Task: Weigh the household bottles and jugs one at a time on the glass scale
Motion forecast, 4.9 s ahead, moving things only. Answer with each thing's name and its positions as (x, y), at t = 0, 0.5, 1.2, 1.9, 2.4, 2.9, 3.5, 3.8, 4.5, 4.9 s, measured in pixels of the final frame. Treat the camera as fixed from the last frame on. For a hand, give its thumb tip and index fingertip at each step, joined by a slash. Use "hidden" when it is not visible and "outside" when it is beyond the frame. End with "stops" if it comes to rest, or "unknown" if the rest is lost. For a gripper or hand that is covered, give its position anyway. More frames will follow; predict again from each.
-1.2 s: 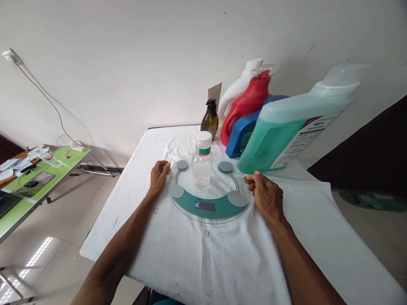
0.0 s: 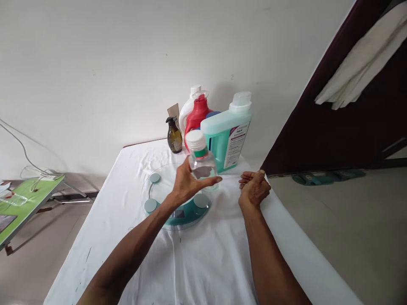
clear plastic bottle with white cap: (201, 161) (227, 164) (224, 166) stops
dark olive pump bottle: (174, 137) (174, 137) (174, 137) (164, 136) (166, 167) (169, 170) stops
left hand: (221, 177)/(205, 164) (240, 178)/(221, 168) (177, 143)/(163, 136) (172, 139)/(164, 137) (172, 173)/(165, 167) (176, 181)/(167, 169) (137, 178)/(145, 179) (141, 179)/(148, 180) stops
right hand: (265, 167)/(243, 174) (246, 163)/(228, 171) (255, 172)/(230, 170) (253, 171)/(230, 166) (246, 169)/(229, 178) unknown

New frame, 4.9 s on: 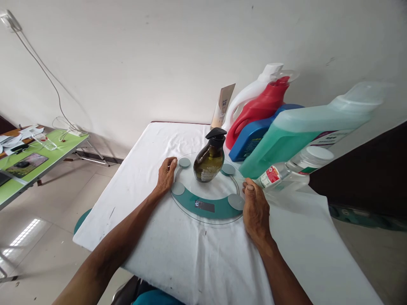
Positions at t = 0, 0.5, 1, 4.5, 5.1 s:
beige squeeze tube: (223, 105) (223, 105) (223, 105) (203, 105) (209, 145)
left hand: (175, 159)/(177, 161) (176, 160)/(178, 162) (175, 160)/(177, 162) (208, 98)/(203, 103) (217, 136)/(211, 139)

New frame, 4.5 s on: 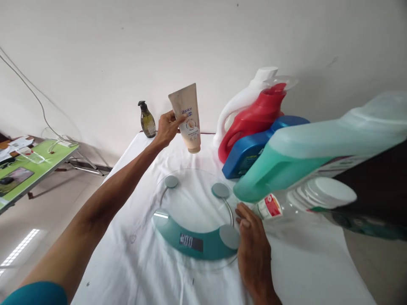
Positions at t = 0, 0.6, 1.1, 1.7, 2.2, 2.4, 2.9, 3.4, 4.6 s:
beige squeeze tube: (188, 118) (191, 172) (195, 181) stops
left hand: (189, 112)/(186, 117) (192, 167)/(190, 166) (190, 182)/(190, 178) (150, 184)/(160, 177) (147, 184)/(159, 179) (146, 184)/(159, 180) (148, 184)/(159, 181) (149, 183)/(160, 181) (156, 184)/(160, 181)

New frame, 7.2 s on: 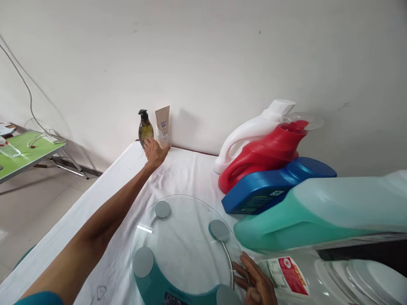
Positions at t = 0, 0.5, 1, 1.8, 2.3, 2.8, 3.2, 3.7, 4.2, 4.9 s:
white detergent jug: (249, 131) (259, 127) (229, 126) (194, 228) (191, 223) (193, 213) stops
left hand: (169, 146)/(156, 136) (258, 137)/(238, 143) (240, 116)/(224, 123) (178, 234)/(145, 232) (169, 248)/(145, 240) (116, 191)/(128, 201) (121, 195)/(129, 203) (125, 195)/(131, 205) (130, 196)/(132, 208) (131, 197)/(132, 209)

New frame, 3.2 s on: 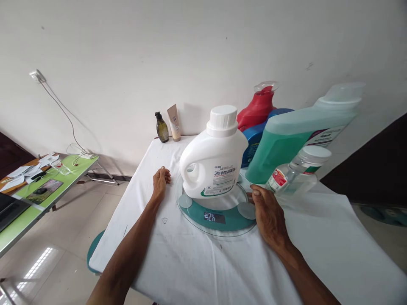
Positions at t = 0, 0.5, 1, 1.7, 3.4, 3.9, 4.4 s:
white detergent jug: (214, 158) (214, 158) (214, 158) (214, 158) (169, 133) (159, 131) (162, 128)
left hand: (164, 164)/(169, 174) (166, 165)/(171, 175) (170, 166)/(172, 176) (170, 167)/(172, 177) (163, 123)/(159, 134) (151, 122)/(149, 134) (152, 120)/(151, 132)

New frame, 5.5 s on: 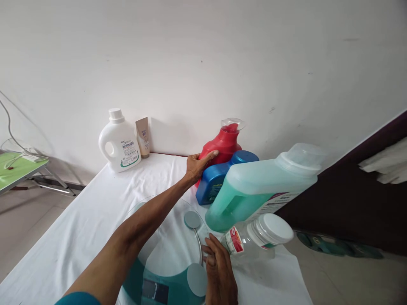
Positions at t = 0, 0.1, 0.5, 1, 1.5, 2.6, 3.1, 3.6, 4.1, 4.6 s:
red detergent jug: (219, 149) (217, 149) (185, 152) (143, 186) (156, 215) (163, 208) stops
left hand: (219, 149)/(203, 163) (217, 148)/(202, 162) (180, 142)/(169, 159) (104, 166)/(99, 197) (124, 209)/(109, 229) (102, 207)/(117, 215) (104, 206)/(116, 214) (107, 206)/(115, 216) (109, 207)/(116, 218) (112, 208)/(116, 219)
right hand: (211, 255)/(205, 237) (210, 253)/(206, 237) (209, 252)/(205, 235) (209, 252)/(201, 237) (210, 257)/(199, 241) stops

